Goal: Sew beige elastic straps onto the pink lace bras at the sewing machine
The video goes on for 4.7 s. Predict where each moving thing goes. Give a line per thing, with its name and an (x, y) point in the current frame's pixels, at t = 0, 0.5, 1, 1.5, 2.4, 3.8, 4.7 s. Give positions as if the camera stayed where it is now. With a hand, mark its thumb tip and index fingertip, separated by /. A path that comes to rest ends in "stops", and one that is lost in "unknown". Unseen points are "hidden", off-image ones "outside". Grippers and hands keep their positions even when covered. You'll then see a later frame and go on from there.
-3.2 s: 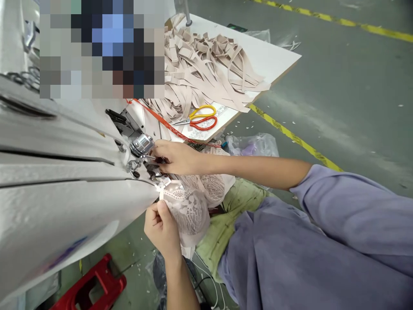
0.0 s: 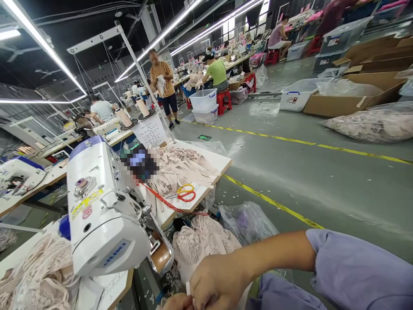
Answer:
pink lace bra: (216, 293) outside outside (195, 290) (192, 295) (178, 271) (182, 257)
beige elastic strap: (188, 289) (192, 293) (188, 297) (182, 277) (184, 273) (166, 255) hidden
right hand: outside (194, 303)/(191, 303) (190, 298)/(188, 300) (181, 267)/(182, 271) (181, 279)/(181, 282) (172, 257)/(165, 240) (166, 243)/(153, 243)

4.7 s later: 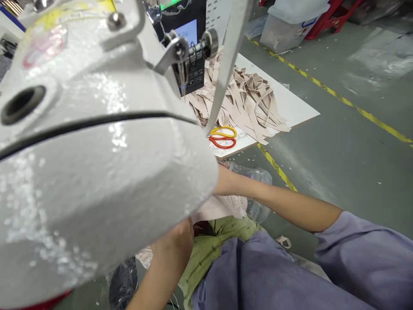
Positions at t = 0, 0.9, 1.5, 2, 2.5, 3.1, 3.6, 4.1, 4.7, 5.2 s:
pink lace bra: (213, 207) (214, 205) (206, 212) (176, 296) (191, 257) (209, 258) (225, 240) (216, 248) (209, 249) (207, 252)
beige elastic strap: hidden hidden (177, 204) (145, 260) (165, 233) (181, 232) (185, 222) (181, 230) (186, 228) (184, 227)
red and yellow handled scissors: (217, 136) (217, 136) (217, 136) (217, 136) (217, 136) (217, 136) (217, 136) (241, 170) (214, 231) (212, 236)
left hand: (182, 209)/(182, 197) (179, 208)/(180, 195) (180, 217)/(180, 212) (141, 287)/(152, 274) (164, 243)/(163, 239) (181, 239)/(188, 241) (185, 229)/(188, 243) (179, 231)/(186, 231) (184, 231)/(192, 236) (183, 228)/(188, 234)
right hand: (192, 183)/(175, 177) (193, 183)/(177, 175) (202, 197)/(202, 196) (162, 293)/(158, 275) (178, 234)/(178, 231) (190, 237)/(181, 227) (215, 173)/(208, 171) (248, 179)/(240, 169) (222, 238)/(211, 226) (219, 247)/(207, 227)

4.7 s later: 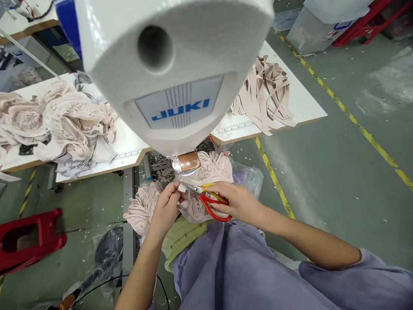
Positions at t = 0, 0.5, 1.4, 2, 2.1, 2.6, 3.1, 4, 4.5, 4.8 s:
pink lace bra: (200, 207) (198, 208) (206, 203) (221, 203) (221, 194) (214, 167) (213, 165) (207, 164) (213, 163) (212, 166)
beige elastic strap: (182, 189) (180, 187) (173, 185) (215, 168) (210, 156) (197, 159) (197, 161) (188, 157) (187, 154) (187, 154)
red and yellow handled scissors: (206, 196) (204, 199) (228, 119) stops
left hand: (180, 191)/(186, 195) (180, 187)/(183, 194) (171, 187)/(175, 184) (205, 179)/(205, 195) (196, 172)/(201, 187) (185, 168)/(184, 159) (186, 166)/(185, 159) (181, 167)/(181, 161) (189, 166)/(189, 160) (187, 168)/(188, 162)
right hand: (212, 203)/(204, 192) (208, 209)/(201, 192) (237, 125)/(236, 118) (213, 166)/(207, 176) (207, 158)/(207, 163) (191, 136)/(188, 134) (191, 135)/(191, 135) (191, 135)/(189, 135) (195, 133)/(194, 134) (197, 134)/(196, 134)

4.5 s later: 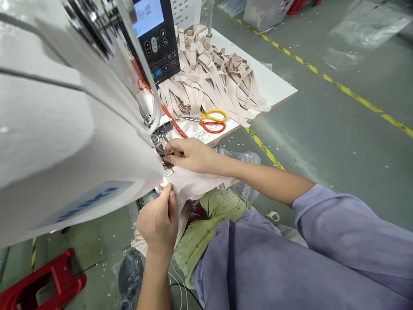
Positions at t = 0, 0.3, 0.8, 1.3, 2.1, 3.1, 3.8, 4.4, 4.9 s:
pink lace bra: (194, 184) (193, 187) (198, 217) (209, 224) (213, 225) (210, 227) (207, 228) (206, 227) (205, 224)
beige elastic strap: (165, 182) (165, 182) (186, 197) (239, 238) (238, 244) (239, 253) (238, 255) (237, 254) (236, 250)
left hand: (170, 195)/(169, 186) (168, 198)/(168, 189) (174, 222)/(173, 212) (193, 239)/(190, 241) (191, 258)/(195, 263) (192, 266)/(197, 273) (191, 268)/(196, 274) (190, 267)/(194, 277) (189, 266)/(189, 282)
right hand: (167, 159)/(168, 158) (169, 159)/(168, 158) (191, 193)/(193, 196) (209, 252)/(208, 260) (216, 267)/(209, 271) (212, 277)/(212, 283) (211, 279)/(211, 282) (211, 277)/(211, 282) (212, 274)/(211, 279)

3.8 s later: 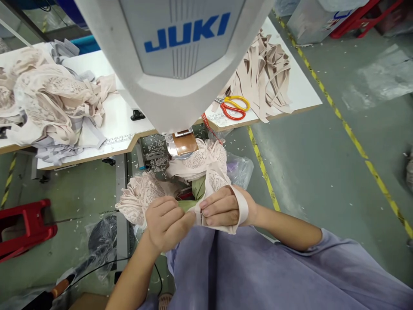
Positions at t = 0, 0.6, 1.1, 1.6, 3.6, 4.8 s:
pink lace bra: (216, 183) (215, 182) (213, 181) (211, 180) (237, 200) (233, 225)
left hand: (190, 214)/(194, 218) (189, 213)/(194, 219) (187, 212)/(186, 223) (185, 209)/(184, 219) (226, 180)/(218, 193) (224, 196)/(213, 183)
right hand: (212, 221)/(209, 225) (210, 221)/(209, 225) (209, 221)/(208, 225) (206, 216)/(205, 220) (231, 159)/(231, 163) (228, 148)/(220, 167)

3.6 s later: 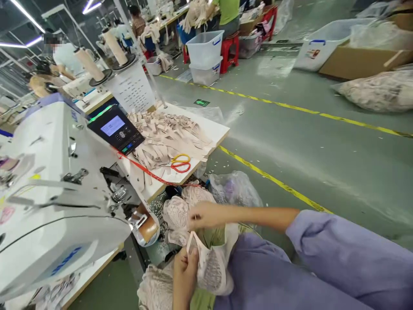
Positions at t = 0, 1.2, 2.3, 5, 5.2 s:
pink lace bra: (212, 263) (197, 309) (182, 285) (164, 247) (165, 239)
left hand: (194, 247)/(201, 260) (184, 276)/(180, 262) (170, 262)/(176, 278) (145, 243)/(149, 234) (144, 247)/(149, 238)
right hand: (186, 227)/(194, 225) (165, 237)/(172, 249) (173, 259)/(175, 265) unknown

